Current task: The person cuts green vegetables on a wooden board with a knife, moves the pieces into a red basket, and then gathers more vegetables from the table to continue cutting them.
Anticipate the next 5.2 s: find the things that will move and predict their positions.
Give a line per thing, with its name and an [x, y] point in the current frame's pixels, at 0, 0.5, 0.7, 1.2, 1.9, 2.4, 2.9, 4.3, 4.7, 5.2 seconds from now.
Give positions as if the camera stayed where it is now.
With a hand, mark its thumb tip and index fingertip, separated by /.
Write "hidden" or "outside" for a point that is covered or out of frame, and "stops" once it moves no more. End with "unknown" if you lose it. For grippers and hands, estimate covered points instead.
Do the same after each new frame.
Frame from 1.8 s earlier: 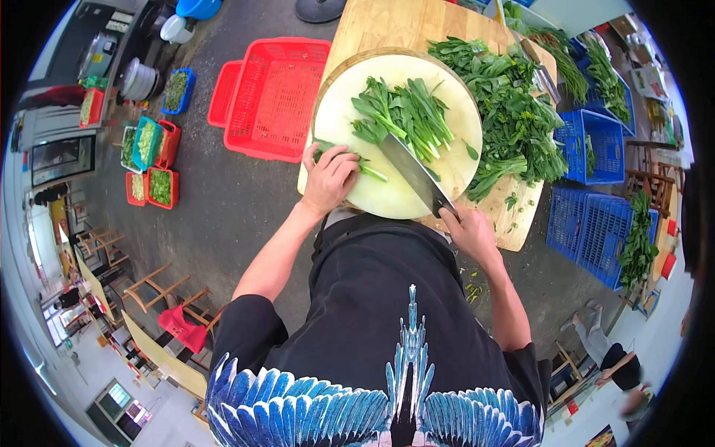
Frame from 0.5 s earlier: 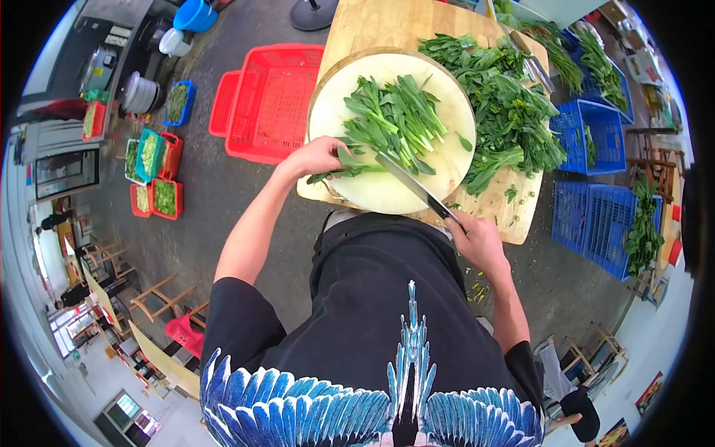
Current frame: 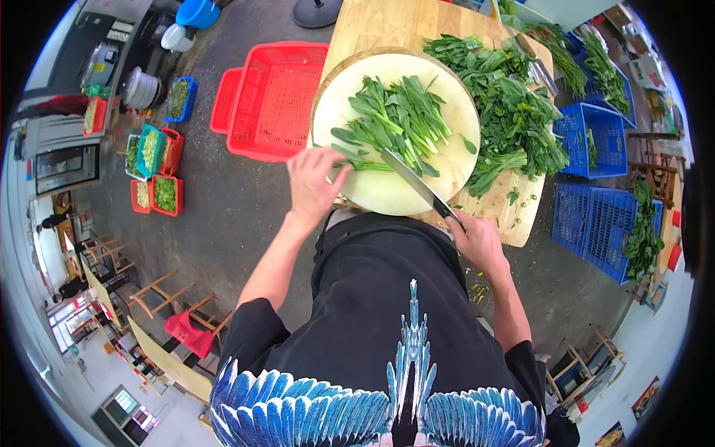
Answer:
steel cleaver: [419, 186] [406, 186] [413, 187] [407, 182] [424, 177] [420, 183] [418, 183] [399, 179] [392, 174] [414, 174]
leafy green stalk: [360, 164] [361, 163] [361, 163] [361, 162] [364, 170] [365, 159] [365, 162] [360, 160] [356, 156] [374, 170]
left hand: [347, 172]/[342, 157] [349, 169]/[351, 159] [350, 168]/[353, 159] [349, 168]/[352, 160] [351, 174]/[355, 167] [358, 157]/[354, 148] [350, 163]/[354, 156] [347, 158]/[340, 149] [348, 164]/[343, 156] [365, 176]/[363, 167]
right hand: [451, 220]/[451, 215] [447, 210]/[450, 205] [446, 210]/[447, 204] [443, 206]/[443, 198] [452, 211]/[457, 217] [450, 218]/[451, 214] [448, 215]/[448, 208] [440, 202]/[437, 194] [427, 195]/[427, 190] [447, 206]/[453, 212]

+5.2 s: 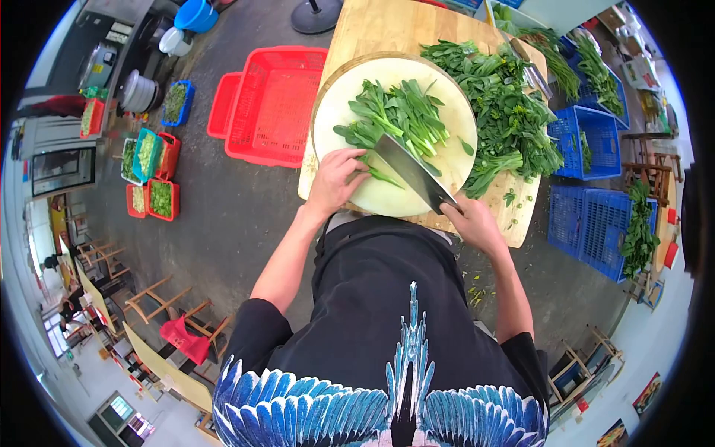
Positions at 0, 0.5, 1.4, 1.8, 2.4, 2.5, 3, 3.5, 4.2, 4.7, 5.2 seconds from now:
steel cleaver: [413, 175] [426, 188] [412, 195] [411, 196] [406, 192] [407, 192] [418, 201] [451, 199] [474, 183] [477, 187] [401, 206]
leafy green stalk: [374, 171] [372, 171] [369, 174] [368, 174] [371, 170] [371, 170] [371, 172] [381, 152] hidden hidden hidden
broad-leaf green stalk: hidden hidden hidden hidden hidden hidden hidden hidden hidden [465, 121] [476, 95]
left hand: [366, 178]/[363, 168] [364, 176]/[367, 163] [357, 177]/[359, 170] [358, 177]/[360, 170] [356, 173]/[361, 166] [357, 173]/[361, 165] [355, 173]/[356, 169] [358, 148]/[364, 143] [409, 149]/[401, 120] [434, 123]/[446, 116] [440, 102]/[443, 96]
right hand: [446, 206]/[452, 212] [454, 225]/[455, 224] [447, 224]/[444, 216] [446, 224]/[446, 219] [448, 223]/[445, 217] [450, 221]/[447, 215] [454, 229]/[454, 222] [474, 241]/[475, 240] [478, 229]/[476, 235] [481, 234]/[479, 235] [441, 233]/[443, 233]

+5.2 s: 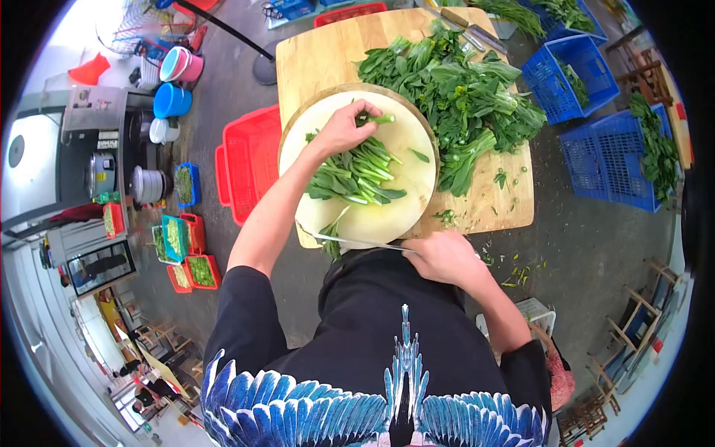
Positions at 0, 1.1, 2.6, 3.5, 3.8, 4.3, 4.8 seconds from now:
steel cleaver: [363, 242] [363, 200] [401, 160] [370, 219] stops
thick green stalk: [332, 234] [305, 205] [276, 216] [298, 231] [300, 233] [303, 233] [297, 235]
broad-leaf green stalk: [374, 118] [348, 147] stops
left hand: [373, 126]/[375, 117] [326, 217]/[315, 204] [301, 207]/[298, 193] [314, 218]/[309, 206] [318, 227]/[314, 215] stops
right hand: [409, 256]/[415, 253] [397, 226]/[403, 228] [425, 203]/[423, 205] [411, 243]/[406, 232] [408, 248]/[404, 238] stops

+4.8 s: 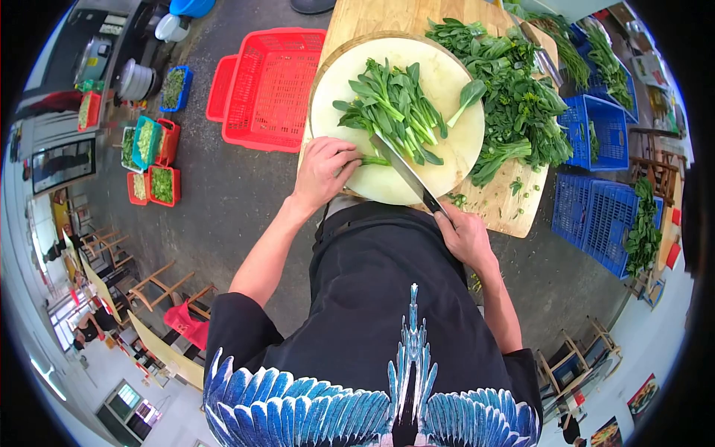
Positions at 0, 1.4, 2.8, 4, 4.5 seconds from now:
thick green stalk: [363, 160] [342, 163] [359, 160] [348, 156] [346, 156]
left hand: [354, 158]/[355, 151] [384, 177]/[383, 173] [353, 167]/[350, 160] [343, 164]/[344, 159] [344, 167]/[343, 163]
right hand: [438, 215]/[436, 204] [434, 215]/[435, 216] [441, 210]/[440, 199] [453, 191]/[453, 185] [446, 186]/[444, 178]

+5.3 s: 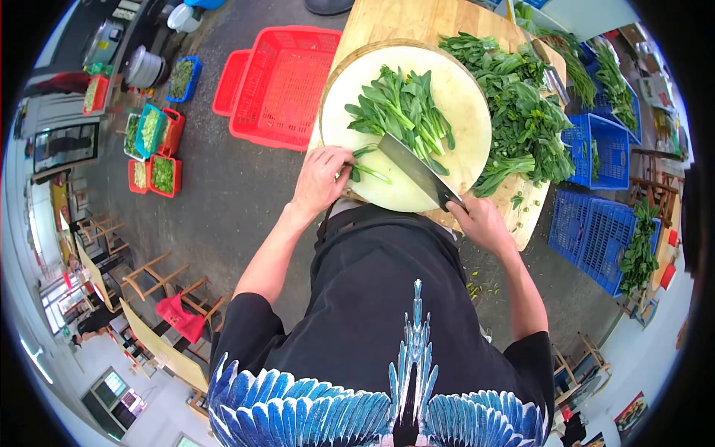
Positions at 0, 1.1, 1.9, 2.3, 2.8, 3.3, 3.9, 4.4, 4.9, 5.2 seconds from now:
steel cleaver: [418, 172] [410, 188] [406, 183] [405, 181] [412, 183] [419, 177] [465, 182] [480, 139] [445, 146] [446, 141]
pile of sliced greens: [402, 114] [402, 114] [402, 114] [402, 114] [402, 114] [402, 114] [402, 114] [408, 114] [405, 113] [419, 106]
thick green stalk: [362, 169] [367, 168] [364, 164] [364, 163] [361, 163] [356, 169] [370, 147] hidden hidden hidden
left hand: [346, 169]/[350, 161] [357, 172]/[356, 165] [352, 167]/[350, 157] [354, 165]/[345, 156] [354, 168]/[344, 156] [354, 177]/[352, 166] [356, 151]/[356, 141] [419, 136]/[377, 97] [442, 130]/[418, 95] [447, 123]/[429, 88]
right hand: [452, 205]/[459, 212] [446, 215]/[449, 212] [448, 208]/[451, 203] [447, 203]/[453, 200] [452, 206]/[457, 205] [449, 210]/[461, 220] [476, 224]/[478, 245] [485, 170]/[485, 185] [438, 167]/[440, 184] [435, 163]/[435, 180]

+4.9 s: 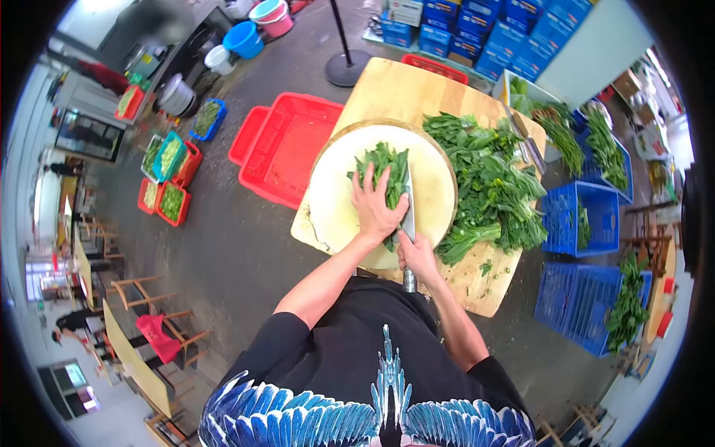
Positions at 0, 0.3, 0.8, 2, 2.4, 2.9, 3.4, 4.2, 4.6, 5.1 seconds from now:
steel cleaver: [408, 212] [408, 208] [304, 136] [395, 240] [464, 311] [449, 289] [480, 313] [519, 311] [516, 300] [505, 268]
pile of sliced greens: [383, 184] [394, 178] [308, 132] [302, 146] stops
bunch of leafy greens: [505, 187] [505, 187] [505, 187] [505, 187] [505, 187] [505, 187] [505, 187] [500, 195] [506, 200] [389, 217]
left hand: [405, 198]/[387, 168] [409, 192]/[396, 162] [301, 127]/[295, 112] [338, 213]/[335, 186] [368, 236]/[367, 211] [368, 234]/[369, 211] [434, 243]/[443, 228] [506, 214]/[522, 194] [522, 228]/[530, 199] [413, 235]/[422, 200]
right hand: [399, 230]/[401, 245] [398, 227]/[396, 241] [298, 161]/[297, 173] [378, 273]/[371, 285] [444, 332]/[436, 338] [429, 314]/[422, 323] [459, 328]/[451, 333] [504, 328]/[497, 336] [502, 321]/[496, 330] [493, 298]/[488, 311]

